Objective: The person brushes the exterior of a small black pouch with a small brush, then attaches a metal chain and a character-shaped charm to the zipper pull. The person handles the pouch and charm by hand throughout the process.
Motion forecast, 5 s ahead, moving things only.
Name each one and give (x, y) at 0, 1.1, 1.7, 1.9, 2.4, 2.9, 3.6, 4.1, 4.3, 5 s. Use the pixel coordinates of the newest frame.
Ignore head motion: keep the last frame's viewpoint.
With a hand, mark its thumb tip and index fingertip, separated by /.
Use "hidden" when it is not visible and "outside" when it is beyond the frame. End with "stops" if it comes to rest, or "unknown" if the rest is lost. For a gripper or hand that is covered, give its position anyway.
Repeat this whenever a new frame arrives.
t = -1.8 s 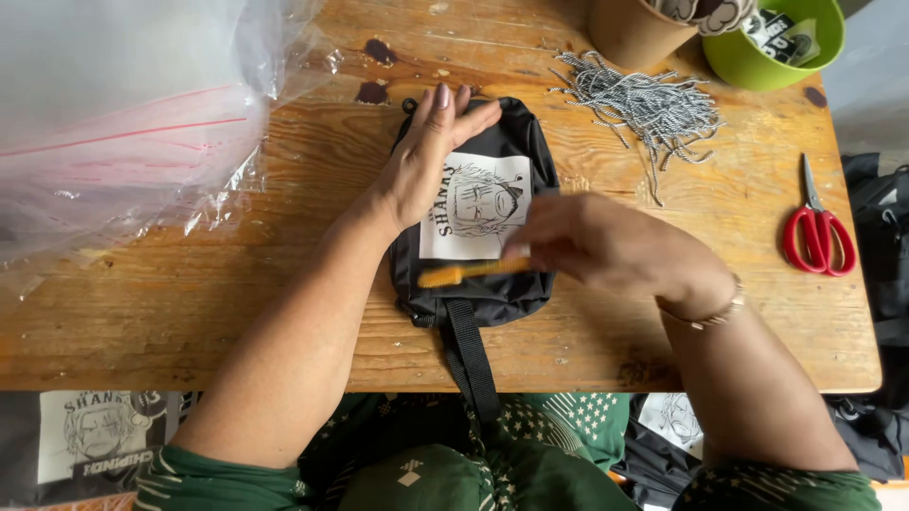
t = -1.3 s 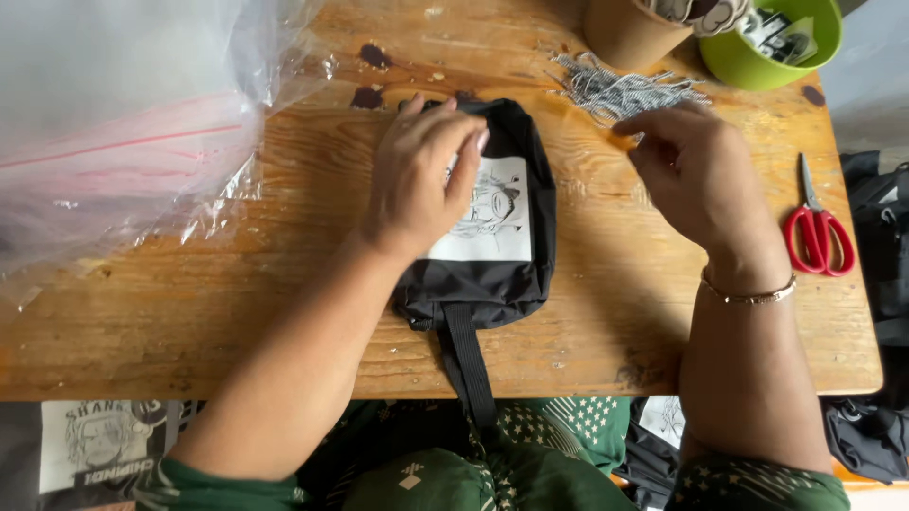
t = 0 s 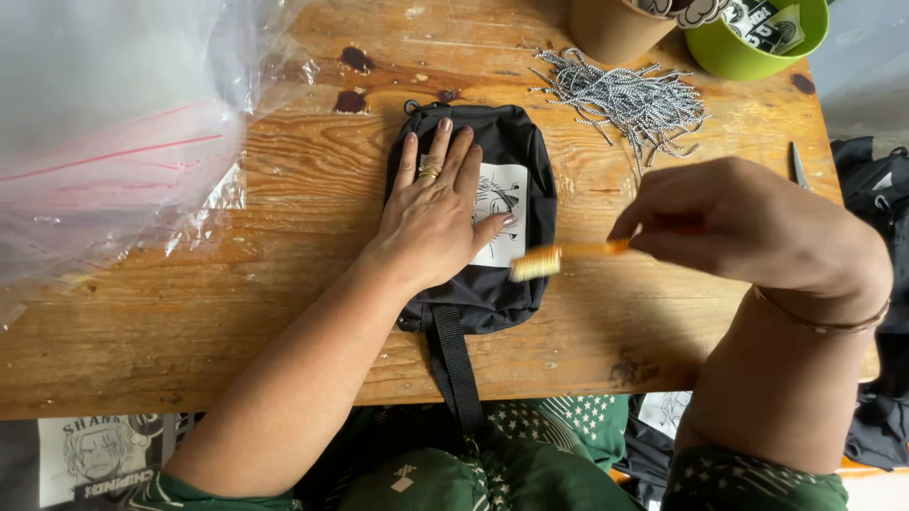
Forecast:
black pouch with white Shanks print: (476, 217) (463, 217) (468, 233) (467, 234) (467, 231) (462, 207) (466, 211) (469, 213) (468, 214) (482, 219)
orange toothbrush: (614, 247) (470, 241) (550, 158) (453, 256) (547, 192) (496, 260) (502, 246) (539, 184) (513, 189) (564, 164)
left hand: (510, 218)/(476, 150) (414, 161)/(417, 150) (421, 170)/(431, 157) (424, 170)/(433, 159) (433, 168)/(434, 158) (424, 199)/(434, 145) (422, 199)/(431, 139) (423, 198)/(427, 143) (425, 197)/(429, 140) (425, 203)/(392, 146)
right hand: (638, 239)/(618, 248) (490, 241)/(459, 237) (572, 162)/(562, 158) (470, 254)/(445, 256) (552, 198)/(548, 191) (529, 272)/(489, 268) (514, 256)/(499, 245) (546, 195)/(530, 188) (533, 199)/(511, 191) (567, 185)/(582, 178)

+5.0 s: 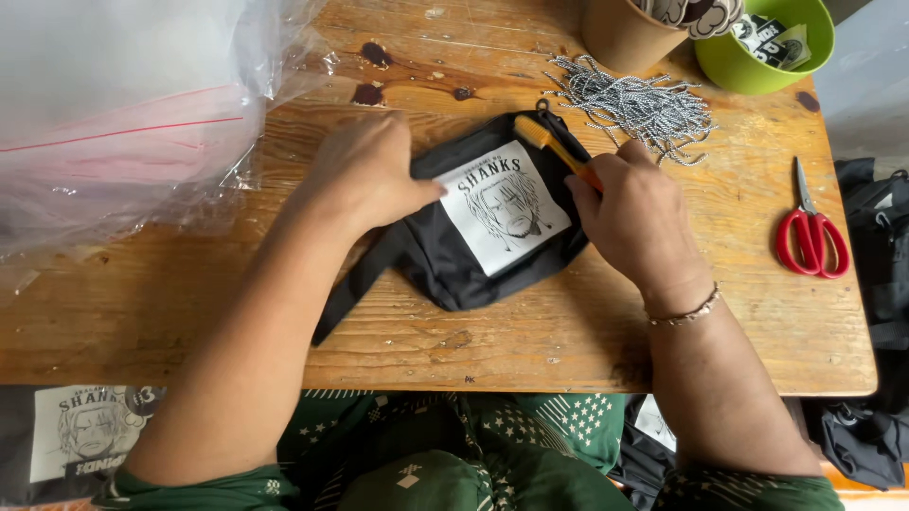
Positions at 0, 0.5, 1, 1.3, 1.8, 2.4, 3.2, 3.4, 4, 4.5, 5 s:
orange toothbrush: (574, 165) (476, 230) (480, 216) (475, 223) (538, 176) (499, 211) (526, 194) (526, 194) (543, 182) (550, 164) (533, 169)
left hand: (437, 193)/(407, 136) (428, 245)/(394, 185) (422, 241)/(410, 186) (423, 232)/(419, 181) (414, 190)/(419, 161) (417, 188)/(420, 158) (413, 183)/(389, 172) (413, 174)/(388, 170) (422, 209)/(395, 164) (428, 201)/(396, 163) (433, 204)/(416, 148)
right hand: (576, 186)/(591, 179) (501, 247)/(471, 231) (511, 229)/(478, 220) (505, 245)/(468, 225) (557, 201)/(537, 176) (528, 244)/(498, 218) (546, 229)/(522, 199) (554, 234)/(526, 201) (564, 211)/(539, 186) (569, 201)/(542, 169) (554, 193)/(535, 164)

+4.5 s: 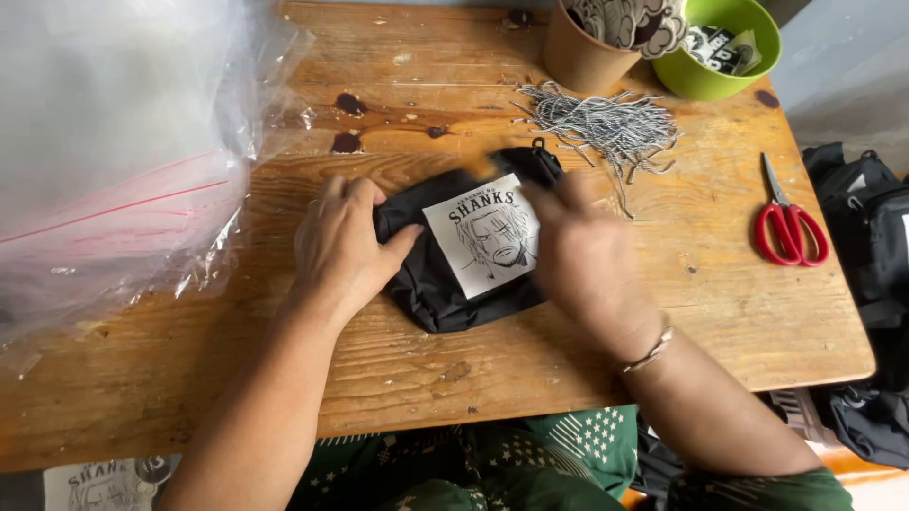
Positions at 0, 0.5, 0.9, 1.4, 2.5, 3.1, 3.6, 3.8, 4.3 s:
black pouch with white Shanks print: (473, 238) (482, 240) (489, 244) (491, 247) (486, 263) (488, 274) (471, 293) (485, 278) (471, 273)
orange toothbrush: (525, 190) (511, 195) (478, 256) (469, 287) (542, 269) (622, 202) (639, 139) (610, 96) (553, 128)
left hand: (413, 236)/(379, 204) (418, 240)/(396, 188) (384, 196)/(393, 186) (377, 194)/(390, 190) (427, 201)/(405, 187) (415, 230)/(398, 214) (504, 229)/(539, 185) (522, 205)/(519, 174) (485, 154)/(485, 179)
right hand: (549, 223)/(519, 195) (533, 218)/(510, 193) (504, 276)/(478, 264) (505, 287)/(478, 274) (556, 279)/(546, 253) (578, 233)/(590, 188) (552, 184)/(555, 158) (565, 146)/(556, 111) (509, 173)/(502, 145)

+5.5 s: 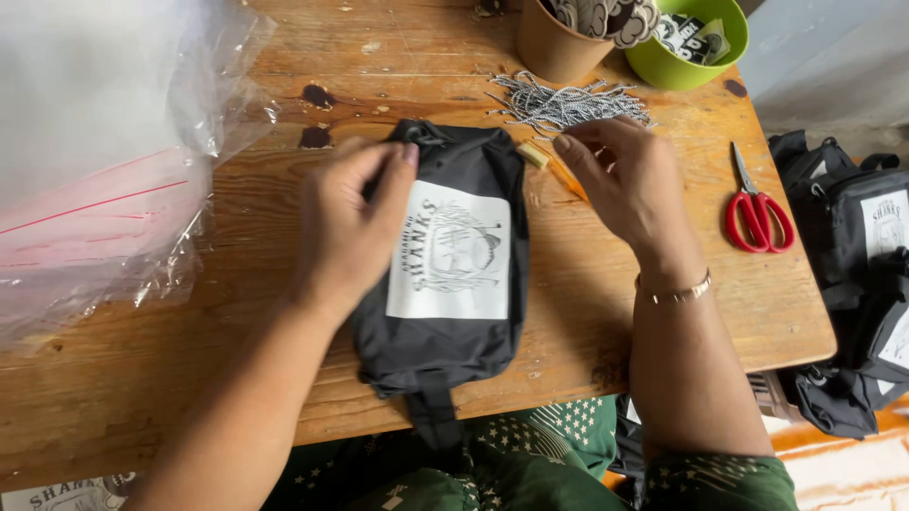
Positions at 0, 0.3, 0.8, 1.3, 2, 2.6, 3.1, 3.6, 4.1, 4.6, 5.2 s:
black pouch with white Shanks print: (443, 258) (484, 287) (475, 232) (504, 243) (528, 259) (535, 268) (521, 264) (489, 228) (495, 198) (488, 192) (484, 196)
orange toothbrush: (571, 182) (587, 195) stops
left hand: (410, 149)/(420, 165) (454, 218)/(474, 168) (413, 193)/(440, 203) (500, 241)/(489, 164) (438, 201)/(441, 174) (466, 227)/(488, 177) (433, 198)/(452, 179) (445, 159)/(436, 115) (578, 334)/(527, 300) (548, 302)/(536, 286) (557, 327)/(509, 278)
right hand: (553, 139)/(562, 136) (506, 200)/(506, 133) (462, 238)/(500, 156) (492, 232)/(490, 210) (536, 194)/(547, 220) (531, 199)/(524, 216) (519, 193)/(504, 209) (505, 227)/(543, 240) (529, 172)/(558, 205) (533, 168)/(553, 200) (539, 165)/(561, 206)

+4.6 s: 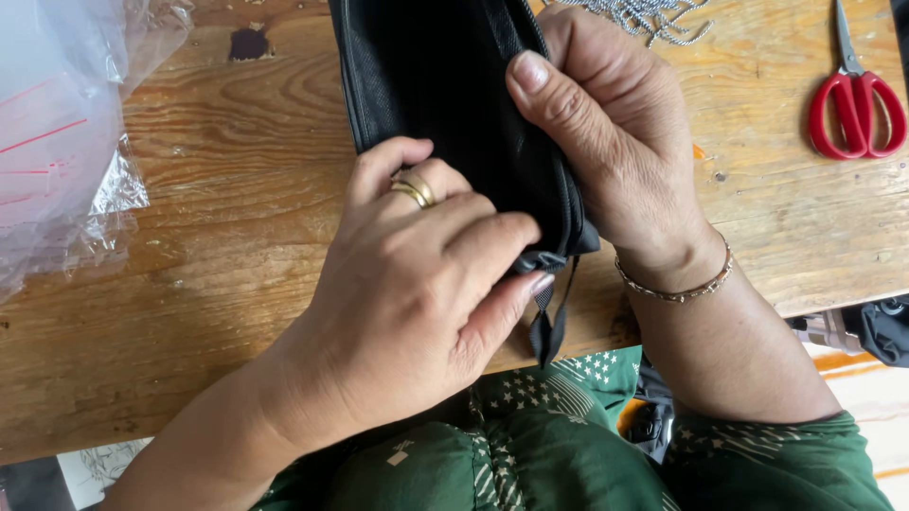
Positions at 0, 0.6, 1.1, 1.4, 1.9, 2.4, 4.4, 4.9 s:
black pouch with white Shanks print: (457, 106) (451, 115) (451, 121) (434, 128) (465, 202) (479, 177) (504, 164) (504, 164)
skull-and-crossbones charm tag: hidden hidden hidden hidden hidden hidden outside (505, 113)
metal ball chain: hidden hidden hidden hidden (626, 75) (639, 56) outside (600, 4)
left hand: (543, 267)/(527, 243) (556, 299)/(491, 232) (437, 248)/(408, 241) (394, 265)/(388, 235) (366, 294)/(303, 262) (379, 256)/(383, 198) outside (464, 133)/(473, 114)
right hand: (517, 61)/(552, 113) (528, 56)/(565, 121) (459, 111)/(451, 143) (670, 22)/(664, 25) (641, 75)/(673, 82) (642, 84)/(682, 85) outside (617, 14)/(595, 3)

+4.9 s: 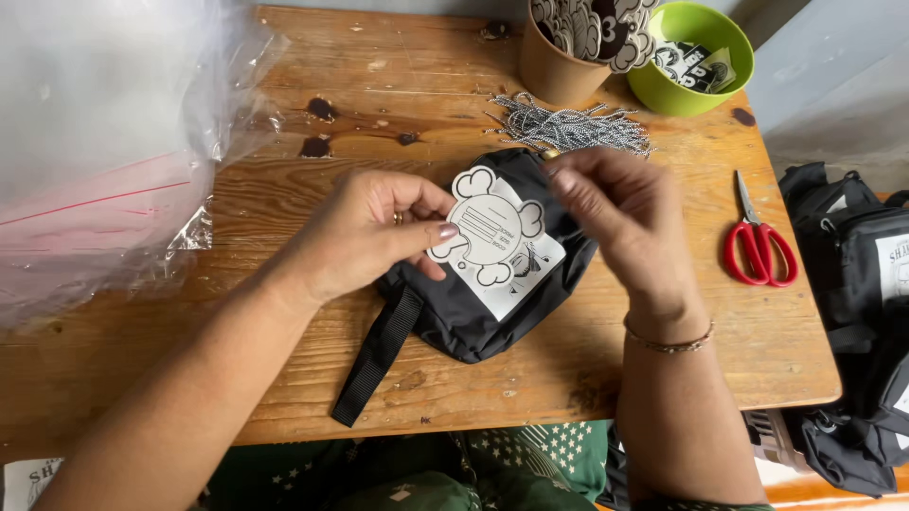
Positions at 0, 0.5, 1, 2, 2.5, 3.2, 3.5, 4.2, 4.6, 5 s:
skull-and-crossbones charm tag: (486, 227) (431, 225) (415, 227) (443, 272) (449, 287) (449, 280) (456, 253) stops
metal ball chain: (548, 173) (513, 203) (479, 231) (468, 274) (475, 301) (475, 260) (456, 258) (447, 254) stops
left hand: (457, 236)/(464, 225) (409, 158)/(446, 190) (407, 224)/(397, 197) (447, 275)/(460, 255) (457, 298)/(465, 297) (440, 258)/(455, 244) (436, 263)/(416, 175) (437, 260)/(436, 244) (440, 260)/(439, 201) (446, 259)/(441, 203)
right hand: (557, 181)/(547, 172) (459, 259)/(442, 246) (483, 231)/(479, 236) (471, 274)/(472, 286) (481, 306)/(473, 309) (476, 264)/(483, 266) (467, 247)/(473, 256) (453, 253)/(461, 253) (462, 248)/(463, 247) (464, 246)/(460, 242)

